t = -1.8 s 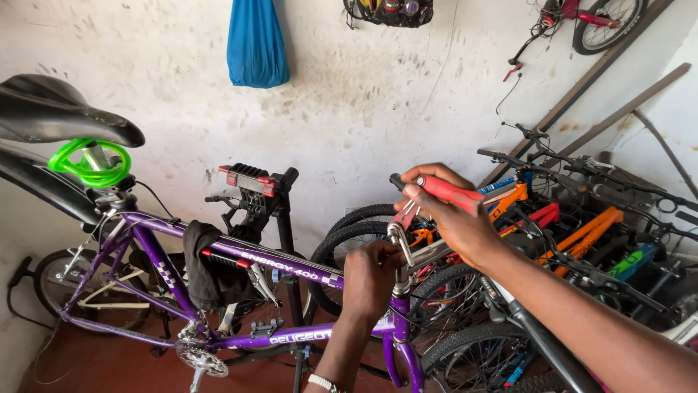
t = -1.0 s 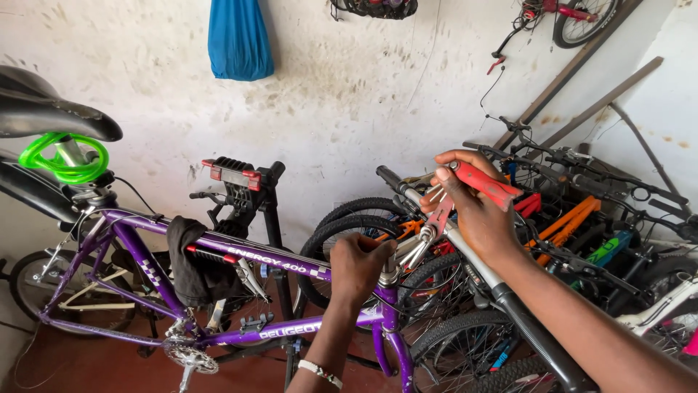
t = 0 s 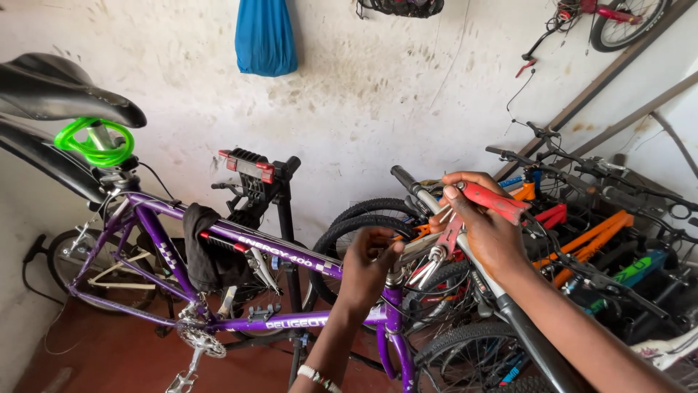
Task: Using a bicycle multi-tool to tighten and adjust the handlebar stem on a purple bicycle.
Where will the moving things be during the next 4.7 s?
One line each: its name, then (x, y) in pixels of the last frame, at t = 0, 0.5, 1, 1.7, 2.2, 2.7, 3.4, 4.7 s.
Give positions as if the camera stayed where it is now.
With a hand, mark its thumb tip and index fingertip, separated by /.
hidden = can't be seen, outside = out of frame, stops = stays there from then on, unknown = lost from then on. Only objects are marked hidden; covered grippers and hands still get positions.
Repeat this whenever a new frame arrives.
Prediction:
red folding multi-tool with hex keys: (462, 212) (457, 212) (457, 213) (456, 216) (456, 214) (458, 217) (455, 221) (454, 225)
silver handlebar and stem with black grips: (458, 231) (453, 230) (452, 230) (452, 225) (450, 221) (452, 224) (449, 226) (444, 226)
left hand: (402, 245)/(392, 235) (395, 250)/(400, 243) (393, 249)/(395, 245) (403, 239)/(387, 249) (401, 240)/(394, 249) (402, 241)/(389, 225) (402, 245)/(398, 251) (421, 231)/(400, 246)
right hand: (447, 191)/(445, 181) (438, 193)/(434, 182) (445, 196)/(440, 189) (443, 198)/(440, 192) (445, 198)/(439, 191) (445, 201)/(439, 194) (443, 205)/(439, 198) (441, 209)/(435, 203)

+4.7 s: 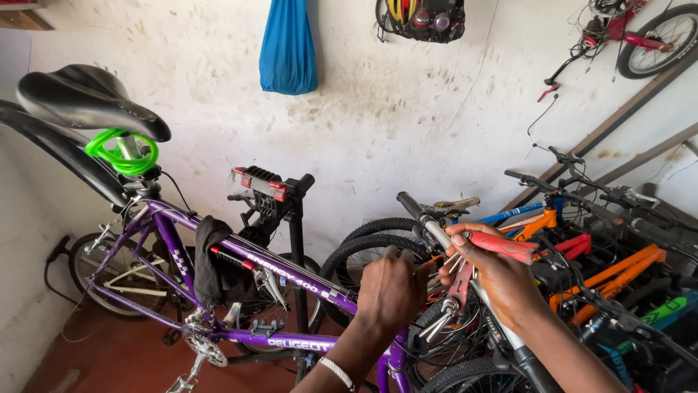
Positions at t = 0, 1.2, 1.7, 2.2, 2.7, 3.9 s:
red folding multi-tool with hex keys: (470, 258) (469, 252) (468, 259) (466, 261) (465, 262) (429, 309)
left hand: (434, 261)/(411, 275) (421, 255)/(408, 279) (412, 289)/(409, 274) (416, 286)/(417, 282) (419, 287)/(417, 278) (384, 265)/(412, 264)
right hand: (456, 241)/(450, 233) (454, 237)/(448, 229) (453, 239)/(447, 231) (453, 240)/(445, 234) (448, 242)/(443, 235) (415, 292)/(409, 308)

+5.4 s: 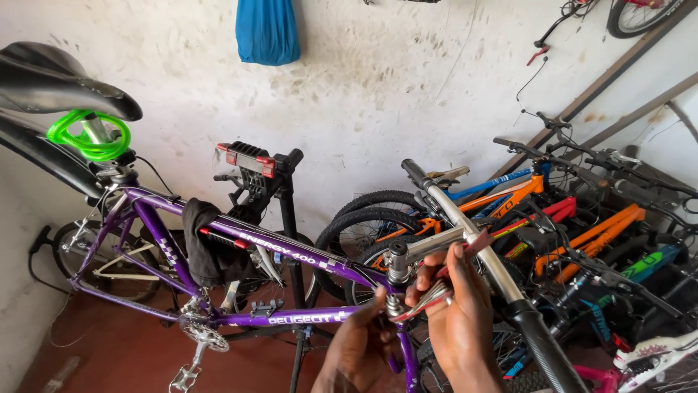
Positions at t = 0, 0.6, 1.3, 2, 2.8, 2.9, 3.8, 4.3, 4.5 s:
red folding multi-tool with hex keys: (438, 288) (382, 290) (440, 287) (434, 298) (443, 343) (430, 324) (401, 335) (385, 342) (408, 308)
silver handlebar and stem with black grips: (467, 228) (467, 228) (459, 227) (451, 234) (456, 234) (457, 234) (454, 232) (451, 227) (451, 224)
left hand: (384, 289)/(384, 308) (375, 272)/(384, 276) (399, 266)/(380, 247) (394, 260)/(399, 246) (390, 261)/(391, 242) (391, 259)/(395, 241) (377, 224)/(395, 253) (371, 225)/(394, 235) (368, 233)/(380, 241)
right hand: (458, 249)/(429, 264) (409, 294)/(418, 269) (427, 227)/(425, 236) (389, 246)/(402, 252) (404, 248)/(412, 257) (407, 251)/(403, 262) (372, 247)/(384, 277) (398, 255)/(390, 285) (419, 250)/(411, 274)

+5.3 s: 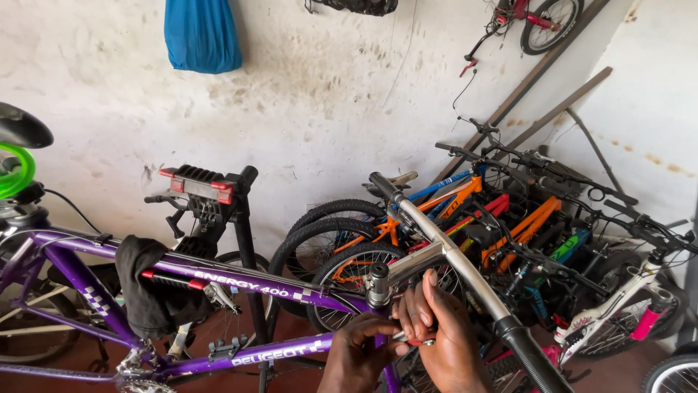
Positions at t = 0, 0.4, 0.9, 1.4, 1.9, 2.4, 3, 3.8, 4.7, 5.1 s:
red folding multi-tool with hex keys: (418, 337) (405, 333) (379, 330) (370, 334) (370, 328) (377, 322) (377, 339) (431, 331) (410, 339) (398, 345)
left hand: (409, 346)/(404, 332) (381, 311)/(388, 303) (364, 287)/(373, 286) (345, 300)/(355, 299) (324, 313)/(342, 328) (325, 279)/(335, 300) (381, 290)/(384, 287) (387, 285)/(385, 264) (380, 281)/(391, 266) (381, 282)/(390, 266)
right hand: (434, 276)/(428, 326) (429, 277)/(409, 314) (395, 294)/(376, 296) (365, 336)/(371, 351) (392, 307)/(386, 306) (409, 305)/(399, 290) (386, 304)/(382, 300) (401, 268)/(399, 278) (383, 266)/(387, 263) (399, 289)/(390, 300)

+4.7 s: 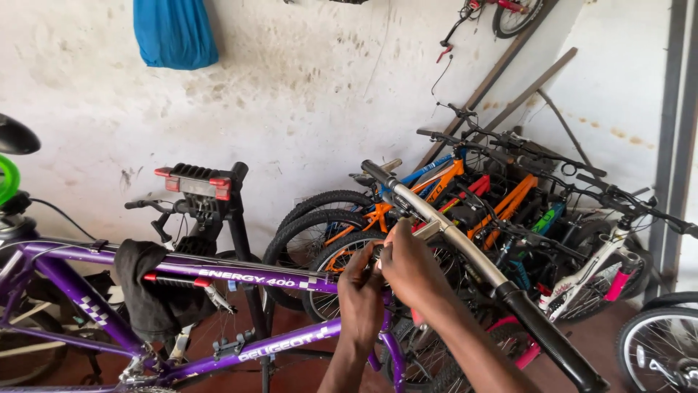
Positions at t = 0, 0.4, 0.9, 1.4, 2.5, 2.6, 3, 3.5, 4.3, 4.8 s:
red folding multi-tool with hex keys: (417, 312) (406, 319) (402, 293) (430, 295) (421, 314) (427, 327) (425, 330) hidden hidden hidden
silver handlebar and stem with black grips: (440, 222) (441, 226) (445, 226) (419, 214) (377, 204) (373, 204) (369, 205) (370, 204) (385, 205) (385, 200)
left hand: (385, 261)/(394, 246) (386, 261)/(393, 246) (390, 269)/(393, 247) (392, 276)/(385, 256) (383, 217)/(368, 247) (380, 218)/(381, 246) (376, 217)/(369, 245) (373, 216)/(368, 250) (370, 227)/(381, 257) (378, 224)/(393, 247)
right hand: (386, 247)/(389, 244) (403, 267)/(395, 278) (397, 270)/(389, 282) (418, 237)/(411, 245) (397, 259)/(386, 262) (392, 259)/(383, 266) (382, 263)/(388, 279) (386, 267)/(379, 238) (389, 261)/(396, 265) (390, 257)/(386, 253)

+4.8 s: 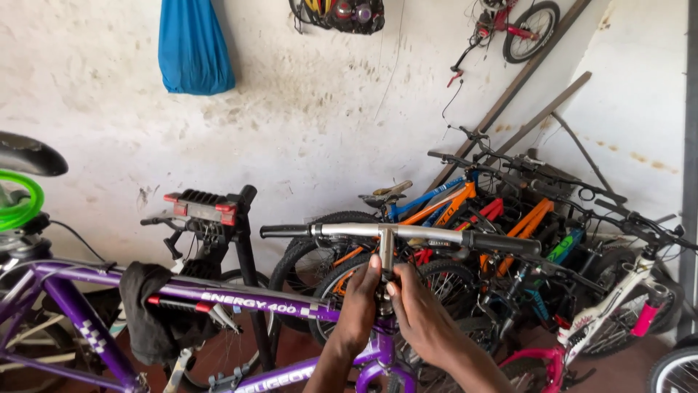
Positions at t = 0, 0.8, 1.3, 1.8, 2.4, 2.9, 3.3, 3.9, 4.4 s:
red folding multi-tool with hex keys: hidden (420, 290) (423, 355) (409, 374) (407, 390) (423, 380) (427, 341) (445, 358) (424, 368)
small black stem cap: (386, 278) (392, 273) (396, 299) (384, 319) hidden hidden hidden hidden hidden
left hand: (377, 256)/(392, 281) (352, 292)/(357, 275) (355, 281)/(371, 277) (372, 300)/(390, 294) (374, 309)/(396, 304) (357, 317)/(375, 317) (408, 332)/(409, 333) (404, 343)/(393, 358) (418, 323)/(419, 339)
right hand: (390, 290)/(386, 285) (388, 284)/(390, 264) (407, 301)/(398, 284) (393, 324)/(384, 304) (398, 326)/(386, 317) (421, 312)/(412, 322) (429, 294)/(424, 291) (455, 319)/(441, 311) (425, 339)/(409, 330)

